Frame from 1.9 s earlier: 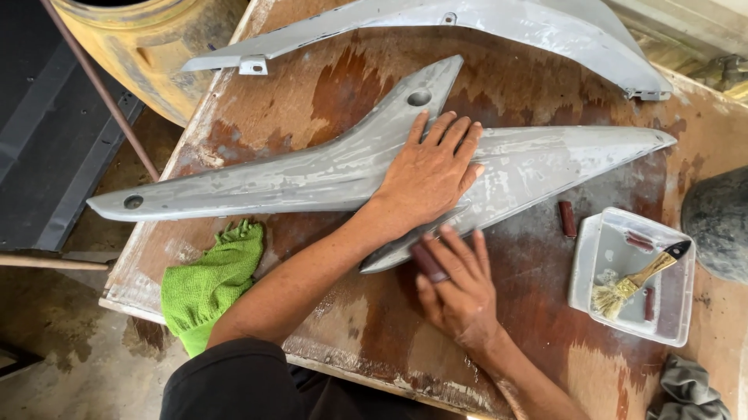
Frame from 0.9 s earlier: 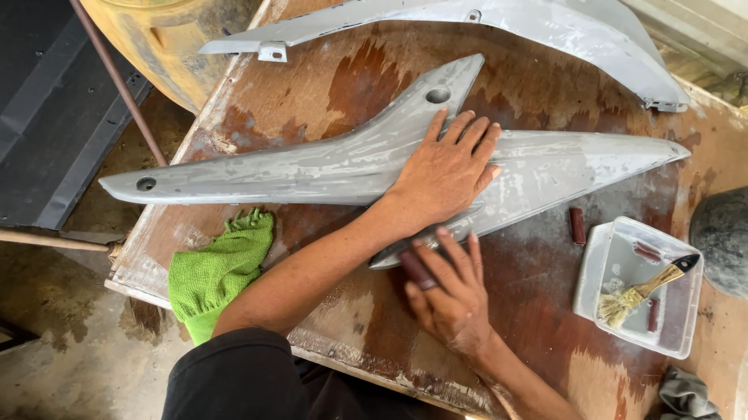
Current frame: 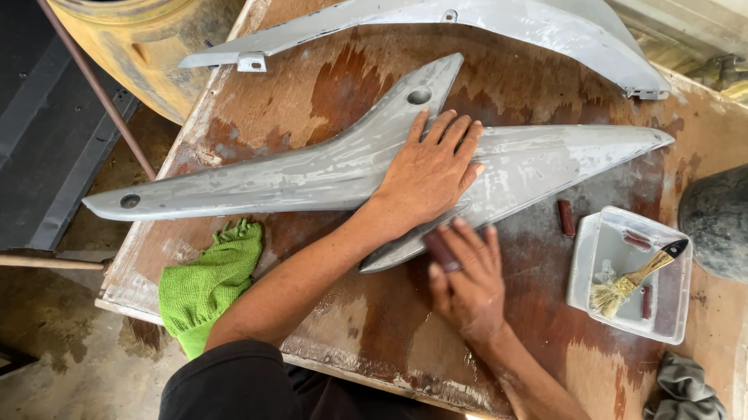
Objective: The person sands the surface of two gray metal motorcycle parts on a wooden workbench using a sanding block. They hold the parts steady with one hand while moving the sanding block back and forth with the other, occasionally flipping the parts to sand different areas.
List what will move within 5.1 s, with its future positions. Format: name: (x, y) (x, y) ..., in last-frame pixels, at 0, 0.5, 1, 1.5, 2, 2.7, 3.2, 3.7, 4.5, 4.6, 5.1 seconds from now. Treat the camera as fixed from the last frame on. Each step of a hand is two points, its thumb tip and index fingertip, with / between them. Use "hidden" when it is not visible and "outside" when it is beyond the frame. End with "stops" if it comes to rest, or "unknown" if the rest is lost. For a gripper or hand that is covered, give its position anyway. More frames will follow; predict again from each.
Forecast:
dark red sanding block: (441, 251) (485, 224) (490, 219) (473, 230) (506, 216) (505, 214) (483, 218) (516, 200) (540, 178) (513, 186) (557, 182)
gray forked motorcycle panel with two round holes: (369, 171) (370, 169) (371, 170) (379, 178) (390, 185) (388, 185) (385, 184) (380, 184) (375, 183) (376, 183) (381, 185)
left hand: (477, 164)/(475, 125) (478, 166)/(477, 125) (479, 168)/(477, 126) (480, 171)/(478, 128) (482, 176)/(481, 134) (481, 175)/(480, 134) (470, 164)/(482, 134) (469, 163)/(480, 138) (469, 168)/(477, 139) (470, 168)/(478, 139) (477, 206)/(481, 140)
right hand: (433, 262)/(433, 238) (474, 235)/(475, 217) (478, 230)/(483, 205) (459, 241)/(461, 217) (497, 226)/(497, 204) (494, 225)/(498, 200) (471, 232)/(475, 202) (504, 215)/(511, 186) (525, 197)/(536, 164) (501, 205)/(505, 172) (544, 194)/(550, 169)

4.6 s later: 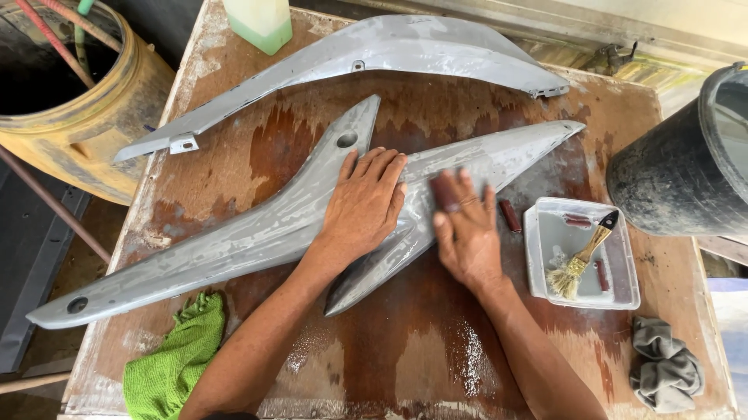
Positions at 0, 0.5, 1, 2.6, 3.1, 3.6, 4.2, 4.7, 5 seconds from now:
dark red sanding block: (445, 192) (481, 180) (458, 201) (453, 220) (469, 212) (457, 216) (421, 238) (455, 204) (437, 214)
gray forked motorcycle panel with two round holes: (320, 220) (325, 221) (350, 214) (348, 219) (347, 217) (347, 216) (344, 219) stops
left hand: (401, 187)/(402, 159) (419, 219)/(405, 159) (418, 197)/(410, 158) (415, 191)/(407, 159) stops
right hand: (438, 212)/(435, 182) (473, 194)/(473, 170) (451, 217)/(447, 210) (443, 236)/(440, 217) (462, 226)/(462, 203) (446, 236)/(442, 212) (424, 249)/(416, 225) (449, 223)/(445, 200) (436, 228)/(431, 201)

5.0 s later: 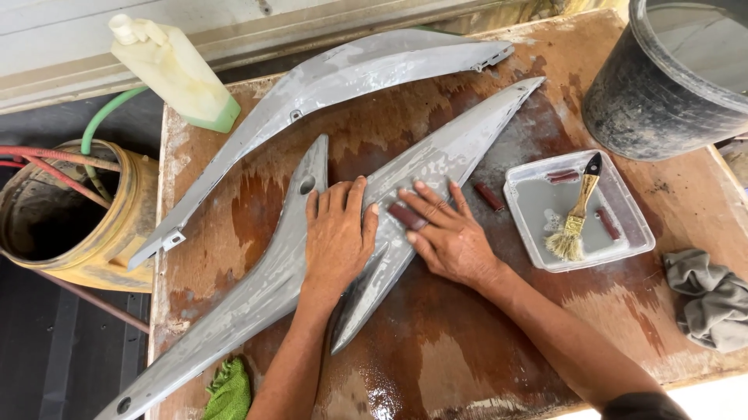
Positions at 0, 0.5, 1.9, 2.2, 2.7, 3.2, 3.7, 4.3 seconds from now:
dark red sanding block: (407, 216) (431, 175) (425, 192) (445, 178) (423, 228) (443, 203) (433, 220) (435, 222)
left hand: (372, 209)/(362, 181) (372, 209)/(362, 182) (372, 207)/(361, 179) (372, 208)/(361, 180) (393, 220)/(363, 180) (383, 211)/(361, 180) stops
right hand: (409, 230)/(398, 206) (428, 196)/(423, 182) (421, 212)/(417, 204) (439, 201)/(434, 188) (424, 239)/(419, 230) (439, 223)/(430, 202) (431, 237)/(420, 218) (431, 240)/(424, 227)

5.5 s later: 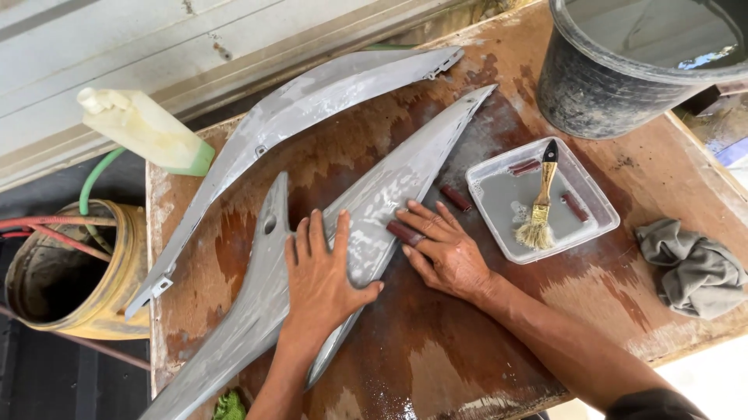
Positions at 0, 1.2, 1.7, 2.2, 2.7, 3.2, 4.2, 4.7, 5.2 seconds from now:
dark red sanding block: (403, 232) (380, 248) (386, 224) (405, 196) (399, 198) (408, 188) (399, 222) (398, 232) (408, 212)
gray forked motorcycle panel with two round holes: (292, 286) (277, 299) (277, 301) stops
left hand: (378, 288)/(341, 214) (340, 244)/(330, 215) (337, 243)/(329, 216) (350, 251)/(328, 217) (352, 253)/(326, 217) (351, 253)/(327, 219) (349, 249)/(327, 216) stops
right hand: (402, 247)/(396, 237) (383, 259)/(373, 243) (388, 242)/(380, 226) (402, 219)/(396, 200) (396, 220)/(390, 204) (405, 209)/(398, 191) (400, 236)/(390, 214) (401, 245)/(391, 224) (409, 233)/(401, 214)

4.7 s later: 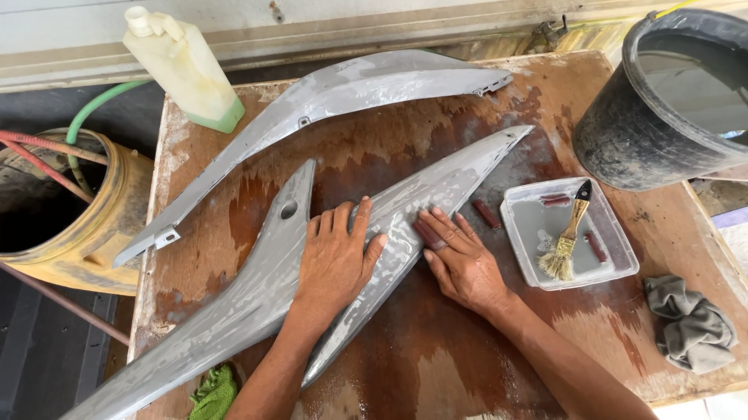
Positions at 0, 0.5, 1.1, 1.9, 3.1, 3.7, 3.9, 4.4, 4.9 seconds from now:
dark red sanding block: (429, 233) (443, 216) (450, 207) (445, 203) (440, 201) stops
left hand: (383, 238)/(366, 203) (381, 236)/(364, 201) (371, 228)/(364, 200) (384, 241)/(364, 199) (394, 227)/(362, 190) (383, 251)/(352, 198) (375, 230)/(354, 195) (382, 239)/(354, 196) (378, 226)/(355, 197)
right hand: (430, 246)/(424, 224) (441, 236)/(435, 216) (441, 227)/(439, 210) (440, 221)/(436, 199) (435, 219)/(430, 197) stops

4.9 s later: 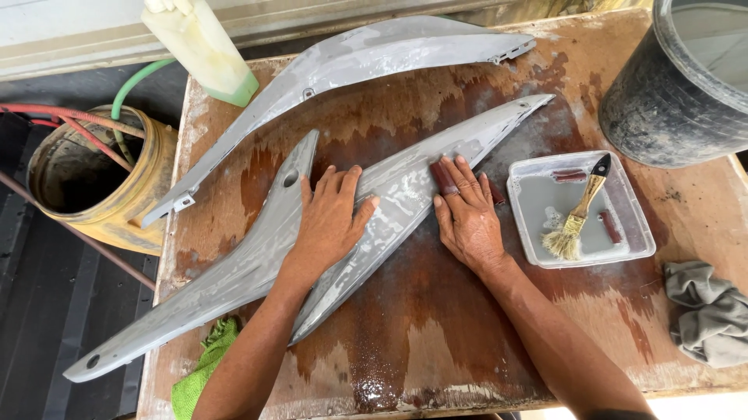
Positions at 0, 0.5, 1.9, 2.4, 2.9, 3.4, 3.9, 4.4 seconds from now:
left hand: (377, 200)/(357, 171) (369, 194)/(356, 171) (363, 202)/(358, 170) (368, 198)/(358, 171) (397, 236)/(396, 198) (404, 244)/(399, 206) (403, 243)/(397, 203) (391, 229)/(386, 189)

